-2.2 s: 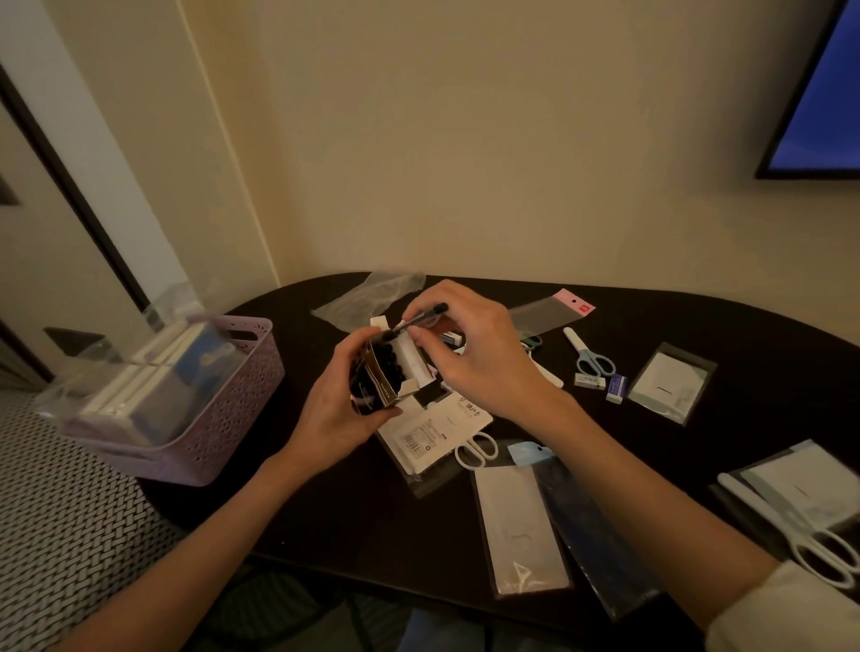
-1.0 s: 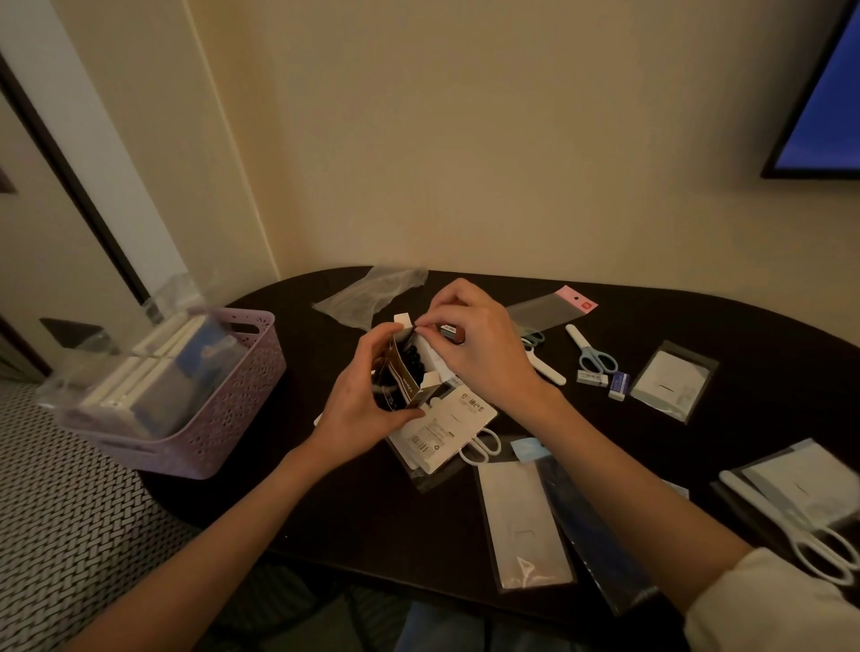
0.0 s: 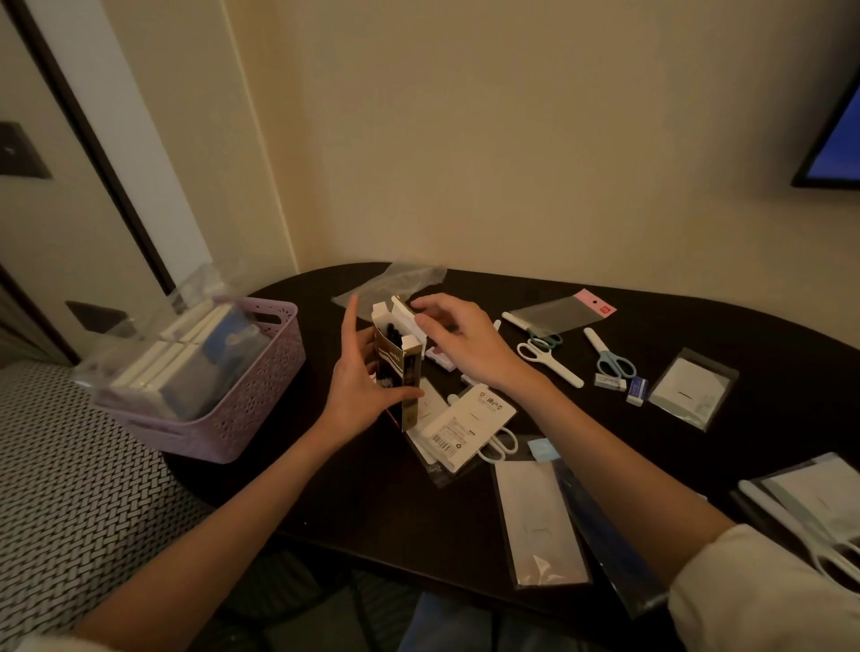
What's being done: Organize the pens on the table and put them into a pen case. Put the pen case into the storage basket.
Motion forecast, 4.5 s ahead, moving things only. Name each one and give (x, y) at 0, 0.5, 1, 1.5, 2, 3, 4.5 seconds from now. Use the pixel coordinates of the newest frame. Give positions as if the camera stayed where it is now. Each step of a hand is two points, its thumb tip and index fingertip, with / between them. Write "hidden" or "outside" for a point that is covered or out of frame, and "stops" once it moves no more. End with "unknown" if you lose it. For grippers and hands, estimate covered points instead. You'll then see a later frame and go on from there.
black and gold pen box: (399, 370) (396, 370) (398, 366) (407, 361) (403, 363) (403, 363) (243, 349)
left hand: (423, 393)/(360, 296) (425, 372)/(372, 301) (416, 336)/(391, 314) (439, 353)/(389, 301) (436, 350)/(394, 297) (426, 383)/(383, 315) (234, 319)/(227, 319)
right hand: (417, 318)/(410, 302) (418, 314)/(409, 309) (411, 309)/(400, 297) (416, 310)/(411, 299) (412, 313)/(402, 307) (418, 332)/(418, 317) (289, 359)/(270, 326)

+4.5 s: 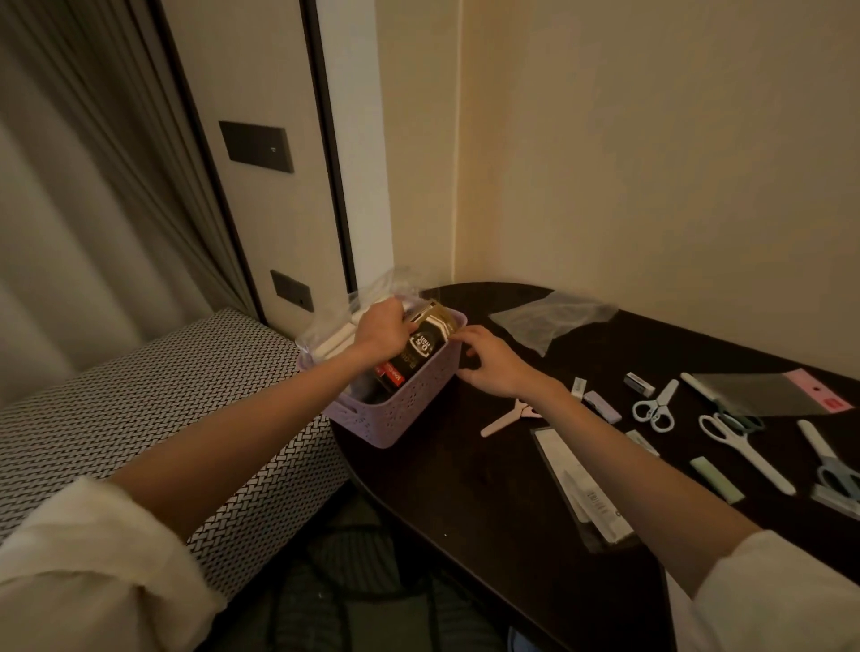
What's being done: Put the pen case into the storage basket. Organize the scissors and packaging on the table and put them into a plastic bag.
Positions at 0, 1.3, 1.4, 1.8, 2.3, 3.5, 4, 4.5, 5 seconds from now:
black and gold pen box: (415, 348) (406, 367) stops
clear sleeve with white barcode card: (629, 495) (629, 495) (629, 495) (629, 495) (628, 493) (673, 460) (632, 433) (531, 406) (485, 388)
small pink scissors: (512, 417) (512, 417) (512, 417) (512, 417) (512, 417) (512, 417) (512, 417) (520, 405) (527, 397)
left hand: (415, 319)/(407, 318) (415, 337)/(416, 348) (425, 329)/(435, 332) (517, 382)/(526, 353) (580, 457)/(601, 432) (640, 495)/(661, 488) (591, 408)/(594, 424) (510, 380)/(538, 389) (495, 365)/(475, 368)
right hand: (456, 369)/(444, 333) (504, 370)/(487, 321) (532, 367)/(516, 331) (638, 409)/(626, 380) (712, 542)/(695, 503) (694, 485)/(690, 455) (666, 471)/(653, 440) (581, 420)/(609, 422) (538, 411)/(517, 395)

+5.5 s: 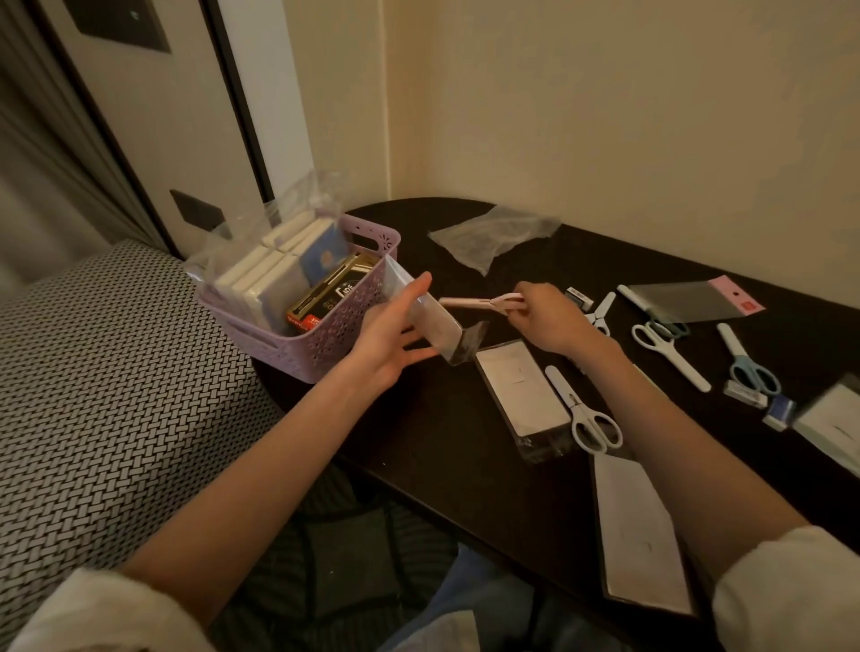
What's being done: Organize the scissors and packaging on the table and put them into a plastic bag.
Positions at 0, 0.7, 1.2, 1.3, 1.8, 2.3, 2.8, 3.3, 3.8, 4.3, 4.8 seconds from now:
clear sleeve with white barcode card: (425, 312) (445, 295) (449, 288) (450, 290) (472, 319) (503, 333) (505, 334) (516, 341) (498, 331) (449, 382) (443, 386)
small pink scissors: (489, 304) (535, 338) (543, 373) (545, 369) (548, 365) (553, 354) (515, 361) hidden hidden hidden hidden
left hand: (434, 289)/(406, 298) (435, 266)/(452, 273) (431, 255)/(440, 273) (432, 256)/(435, 277) (465, 285)/(473, 310) (492, 301)/(541, 331) (498, 304)/(545, 340) (501, 310)/(543, 343) (487, 309)/(534, 325) (435, 370)/(432, 361) (419, 437)/(436, 422)
right hand: (505, 307)/(507, 306) (544, 354)/(537, 351) (558, 390)/(542, 364) (561, 388)/(545, 359) (552, 368)/(545, 356) (554, 364)/(550, 346) (534, 387)/(533, 368) (531, 379)/(549, 366) (524, 397)/(518, 356) (476, 426)/(464, 407) (465, 422)/(455, 412)

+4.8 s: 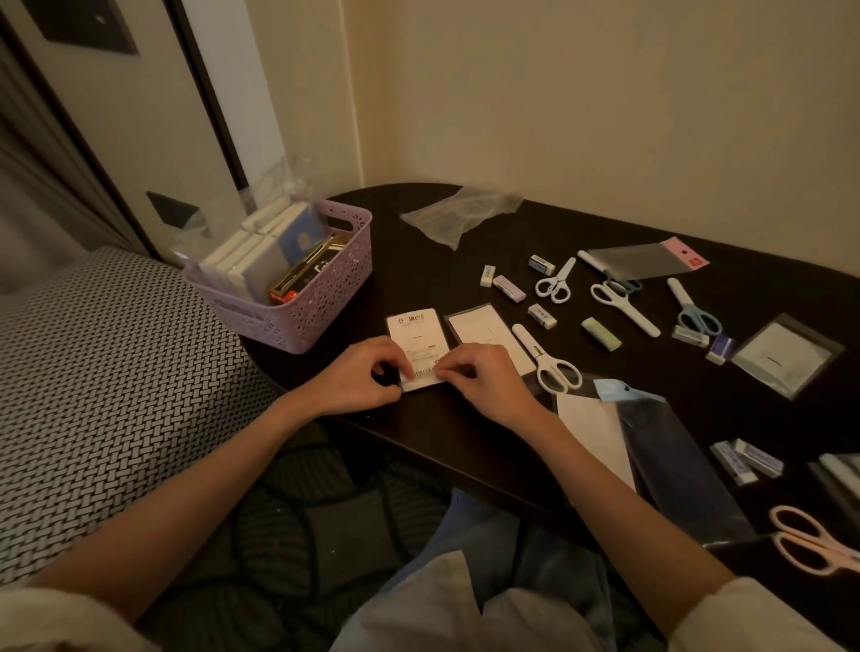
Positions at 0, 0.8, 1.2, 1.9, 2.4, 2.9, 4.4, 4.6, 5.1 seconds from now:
clear sleeve with white barcode card: (419, 347) (420, 341) (419, 348) (445, 384) (497, 374) stops
clear sleeve with white barcode card: (489, 335) (489, 335) (489, 335) (489, 335) (499, 348) (499, 347) (495, 318) stops
white scissors with blade cap: (544, 360) (544, 360) (544, 360) (544, 360) (548, 363) (550, 354) (607, 299) (608, 295) (603, 302)
left hand: (399, 391)/(413, 376) (414, 375)/(416, 354) (402, 397)/(418, 377) (425, 359)/(437, 353) (481, 368)/(495, 355) (472, 378)/(526, 353) (527, 311)/(550, 291) (533, 353)/(551, 289) (522, 362)/(547, 293)
right hand: (439, 375)/(431, 367) (437, 363)/(437, 350) (448, 383)/(436, 360) (544, 353)/(524, 336) (543, 374)/(556, 361) (547, 362)/(560, 352) (552, 328)/(560, 322) (557, 327)/(562, 318) (560, 333)/(566, 324)

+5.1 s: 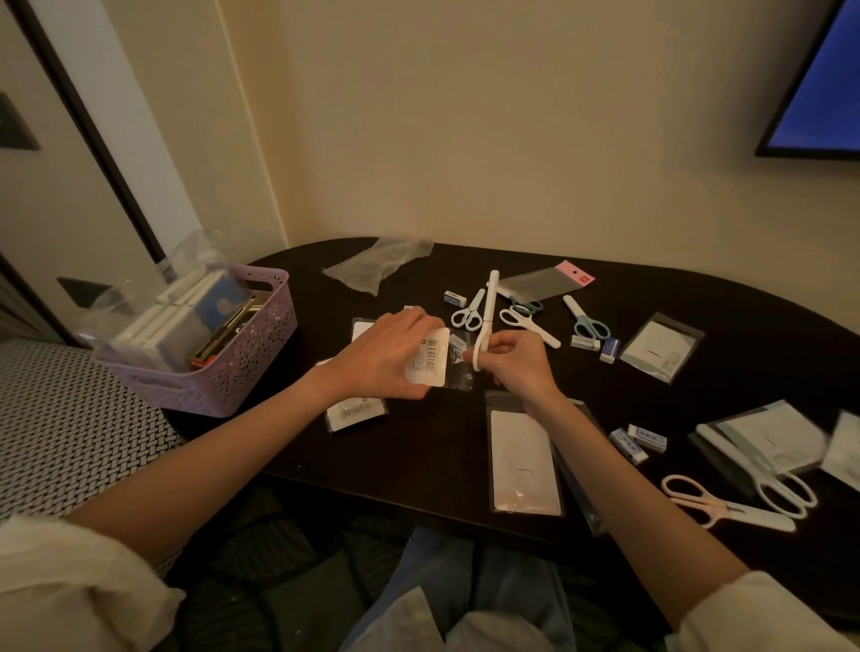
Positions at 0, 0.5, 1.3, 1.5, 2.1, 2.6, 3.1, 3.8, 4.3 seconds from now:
clear sleeve with white barcode card: (403, 351) (378, 339) (403, 353) (411, 355) (427, 338) (428, 329) (437, 378) (426, 390) (426, 388)
white scissors with blade cap: (486, 323) (482, 347) (457, 355) (452, 350) (451, 331) (451, 320) hidden hidden hidden
left hand: (435, 387)/(447, 322) (410, 371)/(420, 311) (428, 384)/(442, 323) (436, 385)/(446, 323) (453, 362)/(445, 300) (454, 351)/(443, 293) (422, 403)/(467, 362) (406, 430)/(421, 401) (430, 413)/(422, 412)
right hand: (464, 355)/(469, 346) (494, 359)/(494, 343) (467, 353)/(474, 338) (460, 354)/(463, 339) (463, 313)/(450, 304) (471, 289)/(463, 295) (473, 395)/(466, 369) (454, 416)/(449, 410) (450, 408)/(449, 403)

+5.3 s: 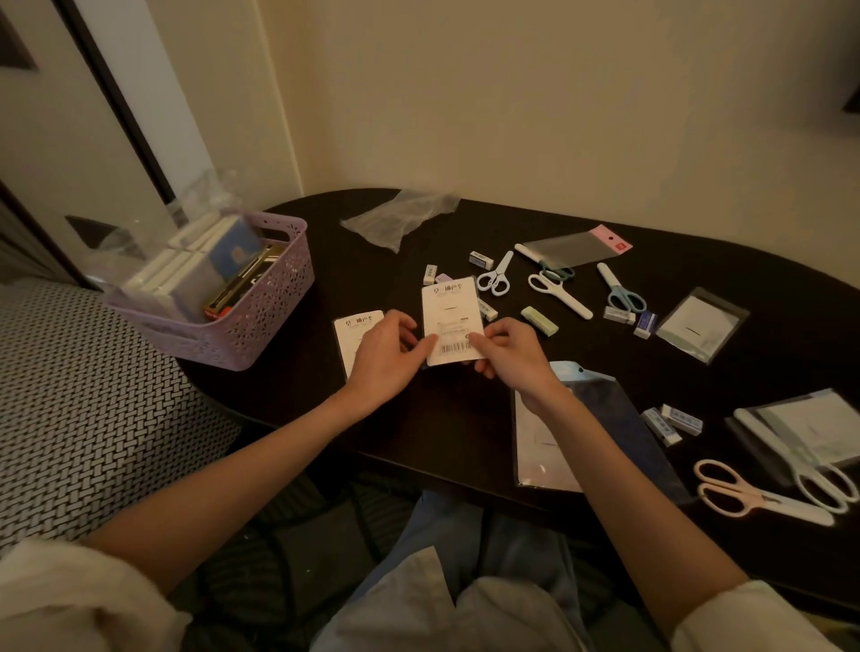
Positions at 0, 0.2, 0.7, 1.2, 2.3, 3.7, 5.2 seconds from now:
clear sleeve with white barcode card: (357, 341) (357, 341) (357, 341) (360, 355) (357, 355) (342, 348) (209, 206)
clear sleeve with white barcode card: (453, 321) (445, 309) (412, 287) (439, 298) (442, 312) (394, 333) (275, 210)
left hand: (435, 336)/(416, 323) (447, 329)/(425, 328) (402, 322)/(395, 313) (388, 363)/(381, 354) (362, 390)/(380, 372) (353, 360)/(346, 364) (248, 237)/(234, 220)
right hand: (471, 335)/(476, 334) (463, 326)/(465, 325) (437, 309)/(439, 308) (454, 314)/(455, 314) (456, 321)/(457, 320) (410, 344)/(412, 344) (333, 245)/(339, 249)

